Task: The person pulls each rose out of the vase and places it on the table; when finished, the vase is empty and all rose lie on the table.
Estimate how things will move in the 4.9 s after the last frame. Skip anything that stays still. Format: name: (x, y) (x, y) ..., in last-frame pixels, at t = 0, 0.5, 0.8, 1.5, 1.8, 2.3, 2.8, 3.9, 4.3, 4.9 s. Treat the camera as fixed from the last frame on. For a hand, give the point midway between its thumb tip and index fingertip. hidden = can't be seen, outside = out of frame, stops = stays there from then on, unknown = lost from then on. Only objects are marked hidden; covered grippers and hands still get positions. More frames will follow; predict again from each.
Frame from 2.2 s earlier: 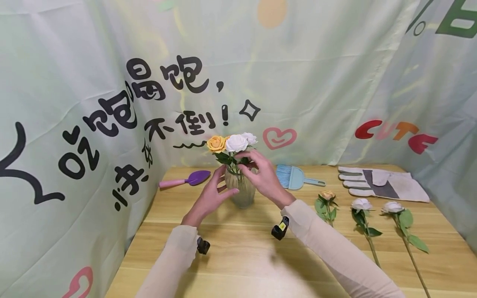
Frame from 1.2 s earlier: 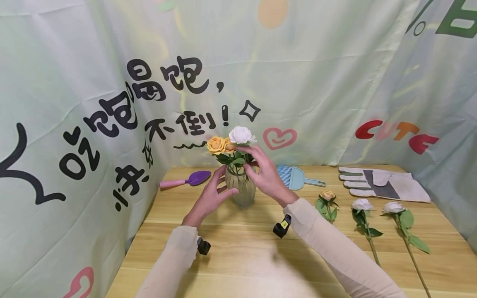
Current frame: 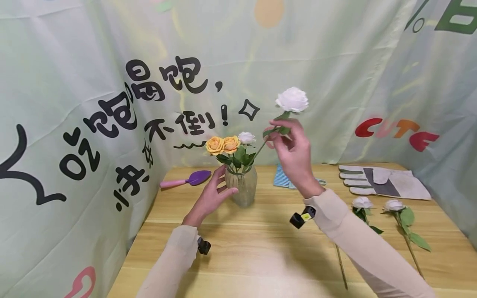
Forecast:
large white rose: (291, 101) (322, 129) (313, 162) (299, 194) (297, 196) (295, 198) (304, 220) stops
right hand: (276, 128) (314, 155) (313, 186) (305, 215) (303, 218) (302, 220) (309, 199) (258, 174) (255, 174) (263, 177)

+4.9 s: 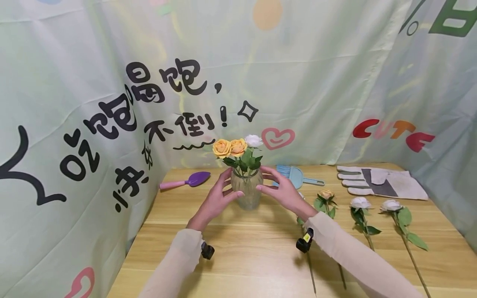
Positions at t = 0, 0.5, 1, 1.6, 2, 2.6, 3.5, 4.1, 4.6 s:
clear glass vase: (247, 189) (259, 193) (271, 195) stops
yellow rose with dark leaves: (221, 149) (221, 149) (221, 149) (221, 149) (221, 149) (251, 147) (216, 117) (212, 133) (236, 177)
left hand: (242, 179) (255, 182) (267, 184) (258, 178) (260, 171) (264, 168) (238, 137) (227, 155) (243, 197)
right hand: (262, 177) (276, 181) (289, 184) stops

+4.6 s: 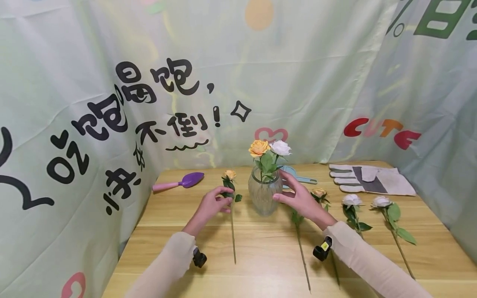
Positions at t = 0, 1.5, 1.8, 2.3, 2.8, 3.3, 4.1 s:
yellow rose with dark leaves: (230, 176) (233, 202) stops
yellow rose with light leaves: (259, 149) (259, 149) (259, 149) (261, 147) (266, 146) (267, 148) (245, 129)
left hand: (237, 197) (237, 177) (248, 168) (267, 167) (270, 170) (271, 169) (258, 150)

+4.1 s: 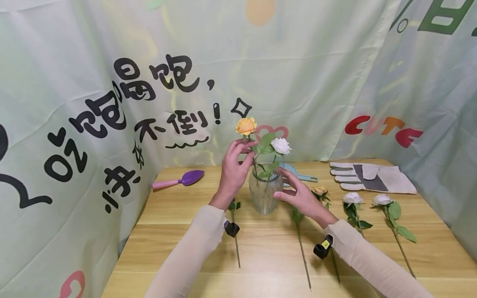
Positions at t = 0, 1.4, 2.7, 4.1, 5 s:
yellow rose with light leaves: (246, 127) (198, 151) (203, 190) stops
small white rose: (281, 147) (281, 147) (281, 147) (278, 145) (265, 131)
left hand: (259, 148) (209, 169) (206, 200) (278, 164) (275, 156)

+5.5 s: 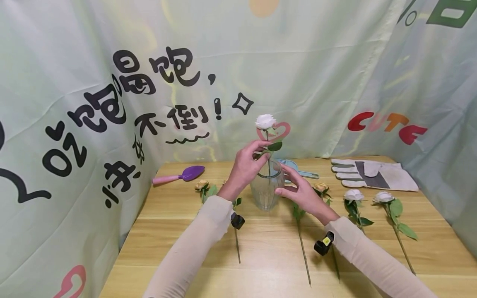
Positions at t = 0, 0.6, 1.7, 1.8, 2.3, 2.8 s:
small white rose: (265, 123) (254, 107) (177, 117) (173, 127) (172, 171) (174, 189)
left hand: (276, 150) (267, 135) (189, 142) (186, 151) (178, 192) (179, 209)

